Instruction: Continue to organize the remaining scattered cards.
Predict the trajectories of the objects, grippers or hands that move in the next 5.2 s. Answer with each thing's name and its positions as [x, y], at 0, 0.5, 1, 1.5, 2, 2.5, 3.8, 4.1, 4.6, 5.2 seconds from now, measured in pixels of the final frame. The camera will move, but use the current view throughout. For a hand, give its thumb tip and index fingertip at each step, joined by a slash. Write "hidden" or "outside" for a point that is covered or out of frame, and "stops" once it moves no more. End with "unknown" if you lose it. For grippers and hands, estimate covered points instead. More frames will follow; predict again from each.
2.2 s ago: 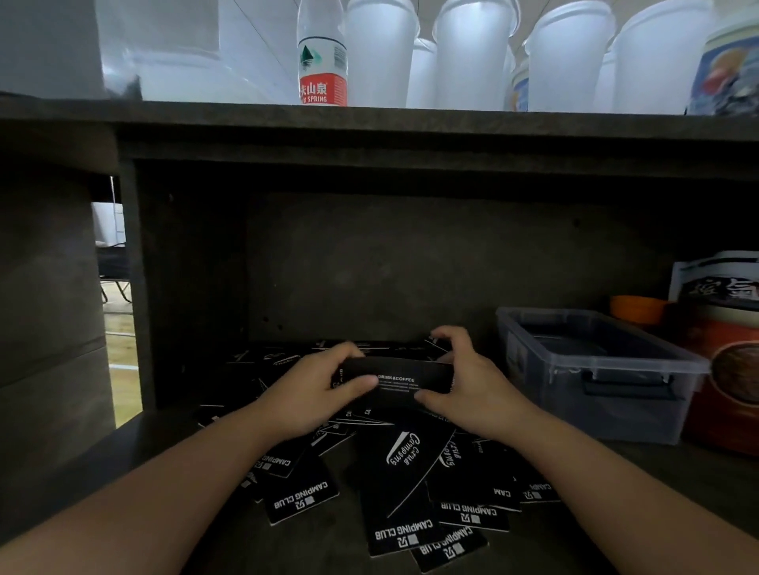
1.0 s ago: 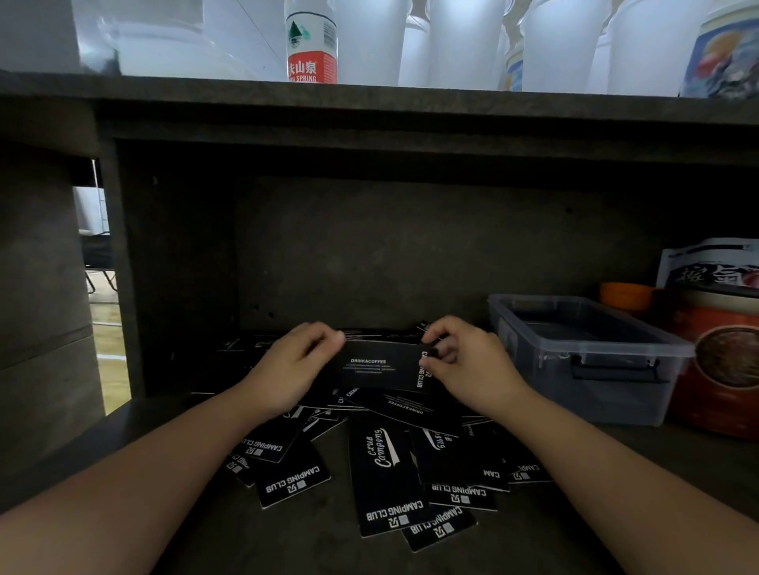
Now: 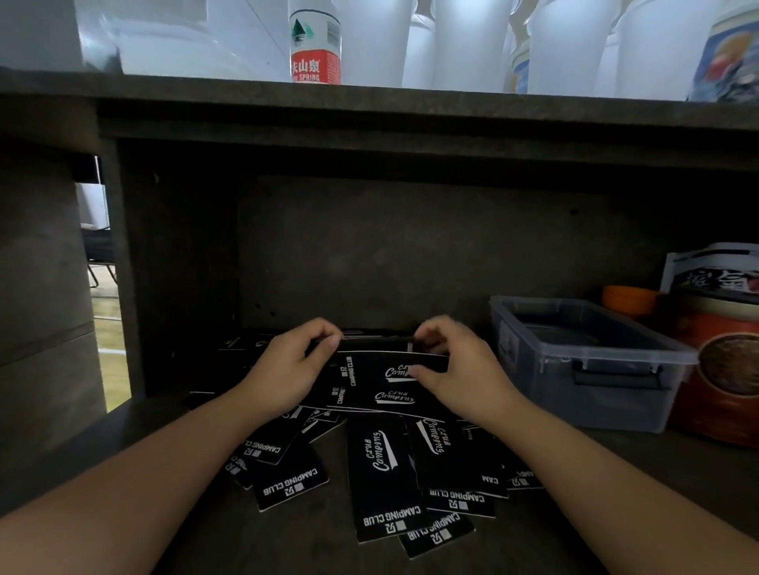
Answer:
stack of black cards: [368, 344] [366, 358] [355, 346] [335, 328] [333, 325] [375, 361] [335, 323] [335, 322] [364, 361] [335, 334]
black printed card: [391, 368] [366, 367] hidden hidden hidden hidden hidden hidden hidden hidden
black printed card: hidden hidden hidden [403, 354] [404, 364] [378, 367] hidden hidden hidden hidden
black printed card: hidden hidden hidden hidden hidden hidden [386, 360] [383, 350] [367, 364] hidden
black printed card: [385, 398] [385, 398] [385, 398] [385, 398] [385, 398] [385, 398] [385, 398] [385, 398] [385, 398] [365, 376]
left hand: [338, 337]/[345, 346] [341, 341]/[350, 337] [341, 351]/[342, 344] [321, 335]/[321, 329] [319, 331]/[319, 325] [355, 352]/[359, 359] [312, 322]/[321, 321] [312, 320]/[320, 323] [350, 363]/[353, 355] [324, 339]/[325, 336]
right hand: [408, 368]/[411, 335] [451, 366]/[443, 323] [429, 374]/[468, 337] [417, 376]/[421, 326] [451, 365]/[430, 343] [411, 351]/[433, 375] [411, 364]/[383, 341] [433, 332]/[423, 336] [406, 360]/[405, 328] [388, 432]/[375, 359]

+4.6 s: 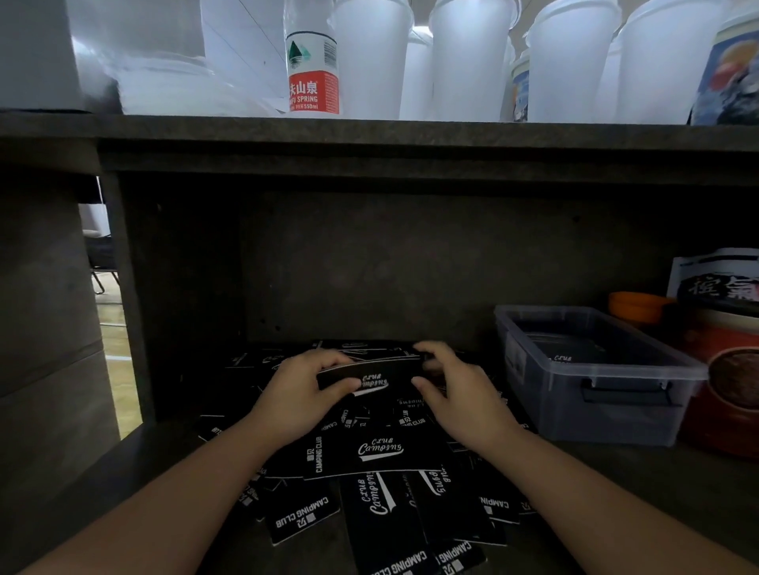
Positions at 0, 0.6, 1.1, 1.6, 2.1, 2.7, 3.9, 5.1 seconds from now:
stack of black cards: [370, 379] [341, 353] [354, 358] [376, 387] [341, 367] [344, 359] [391, 373] [406, 375]
black printed card: [377, 452] [379, 423] [394, 382] [379, 405] hidden hidden hidden hidden
black printed card: hidden hidden [350, 431] [350, 431] [350, 455] [379, 389] hidden hidden
left hand: [357, 382]/[360, 374] [330, 358]/[331, 356] [338, 357]/[344, 359] [371, 388]/[375, 374] [338, 381]/[335, 374] [319, 333]/[337, 365] [323, 339]/[321, 338] [292, 361]/[310, 330]
right hand: [412, 377]/[411, 345] [397, 454]/[382, 381] [419, 392]/[412, 329] [407, 392]/[410, 335] [389, 459]/[370, 412] [424, 379]/[412, 363] [414, 378]/[410, 373] [434, 379]/[427, 365]

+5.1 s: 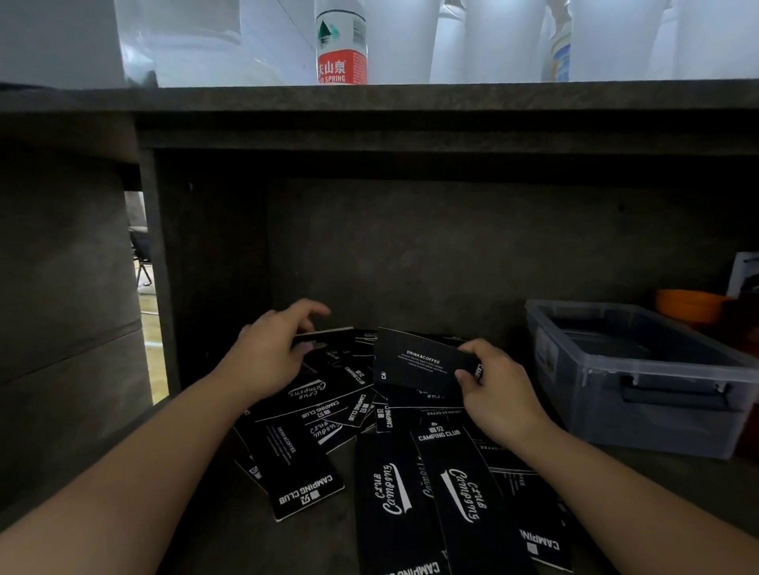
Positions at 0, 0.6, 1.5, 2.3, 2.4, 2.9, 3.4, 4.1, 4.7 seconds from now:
stack of black cards: [427, 365] [423, 366] [412, 377] [435, 360] [435, 360] [434, 358] [433, 359] [428, 361] [412, 372]
black printed card: [311, 387] [346, 364] [414, 380] hidden hidden hidden hidden hidden hidden
black printed card: hidden hidden hidden [316, 366] [309, 370] [323, 375] [316, 370] [346, 364] [406, 373]
left hand: [312, 344]/[331, 314] [353, 371]/[338, 347] [368, 368]/[375, 337] [319, 386]/[307, 366] [317, 388]/[309, 362] [335, 405]/[316, 359] [327, 356]/[320, 366] [325, 323]/[316, 335] [387, 342]/[373, 344]
right hand: [457, 371]/[449, 356] [458, 370]/[446, 358] [445, 369]/[437, 362] [455, 371]/[463, 355] [456, 370]/[463, 354] [458, 367]/[462, 350] [458, 368]/[460, 350] [459, 365]/[449, 352] [424, 379]/[427, 369]

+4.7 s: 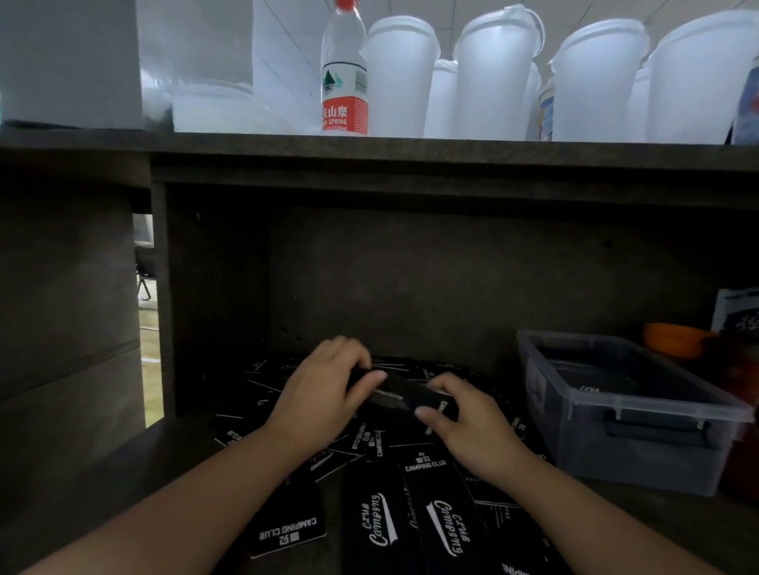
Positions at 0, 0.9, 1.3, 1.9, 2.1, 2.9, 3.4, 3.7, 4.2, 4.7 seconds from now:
stack of black cards: [403, 400] [411, 391] [420, 395] [419, 388] [419, 393] [420, 393] [424, 393] [406, 389] [414, 393] [416, 394]
black printed card: hidden [309, 351] [361, 371] [419, 389] hidden hidden hidden hidden hidden hidden
black printed card: [286, 507] [286, 507] [286, 507] [286, 507] [286, 507] [281, 464] [331, 368] [379, 406] hidden hidden
black printed card: hidden hidden hidden hidden hidden [312, 411] [312, 411] [310, 409] [307, 405] [320, 381]
left hand: [379, 369]/[366, 371] [305, 351]/[310, 346] [314, 348]/[317, 352] [290, 370]/[285, 355] [299, 370]/[286, 357] [295, 453]/[291, 408] [298, 345]/[315, 330] [349, 387]/[328, 410] [319, 403]/[292, 378] [279, 342]/[283, 345]
right hand: [415, 407]/[418, 397] [444, 398]/[433, 386] [448, 395]/[442, 387] [453, 393]/[444, 383] [448, 399]/[444, 382] [450, 399]/[445, 382] [448, 396]/[445, 379] [430, 386]/[435, 384] [442, 396]/[435, 381] [450, 392]/[439, 377]

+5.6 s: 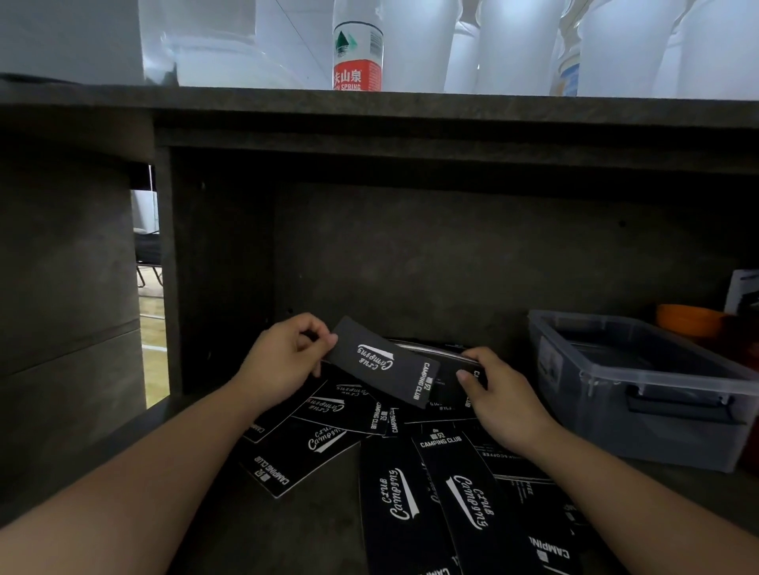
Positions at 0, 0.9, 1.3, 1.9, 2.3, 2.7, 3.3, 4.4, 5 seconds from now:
stack of black cards: [436, 370] [420, 371] [417, 372] [423, 371] stops
black printed card: [382, 360] [400, 382] [415, 374] hidden hidden hidden hidden hidden hidden
black printed card: [279, 414] [279, 414] [278, 404] [273, 377] [310, 346] [346, 309] [422, 376] hidden hidden
black printed card: hidden hidden hidden hidden hidden [339, 378] [342, 380] [319, 346] [385, 329]
left hand: [334, 336]/[330, 343] [354, 371]/[337, 373] [317, 334]/[268, 351] [285, 315]/[260, 301] [278, 307]/[289, 294] [297, 311]/[306, 308] [355, 360]/[354, 365] [312, 344]/[318, 354] [332, 341]/[339, 336]

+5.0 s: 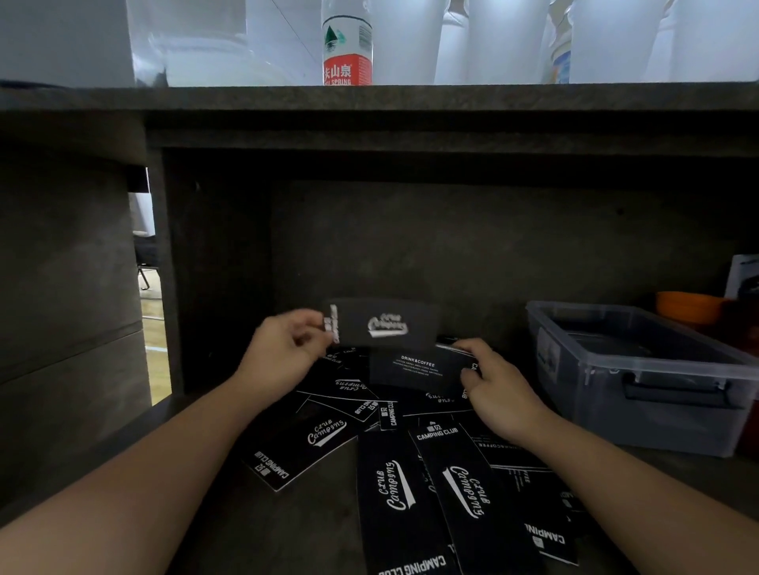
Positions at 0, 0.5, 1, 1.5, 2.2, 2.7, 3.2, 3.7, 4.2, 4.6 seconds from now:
black printed card: [382, 324] [419, 367] hidden hidden hidden hidden hidden hidden hidden hidden
black printed card: [340, 387] [340, 387] [340, 387] [338, 391] [355, 335] [399, 366] [419, 367] hidden hidden hidden
black printed card: hidden hidden hidden hidden hidden hidden [323, 402] [327, 394] [315, 368] [311, 337]
left hand: [330, 337]/[336, 332] [308, 350]/[271, 349] [337, 382]/[300, 363] [344, 410]/[348, 349] [322, 295]/[325, 307] [357, 352]/[351, 370] [333, 365]/[312, 361] [353, 412]/[314, 360] [312, 399]/[296, 358] [306, 350]/[300, 309]
right hand: [461, 366]/[444, 346] [456, 368]/[443, 347] [455, 368]/[443, 343] [454, 367]/[443, 343] [454, 365]/[445, 346] [442, 356]/[442, 348] [457, 364]/[444, 347] stops

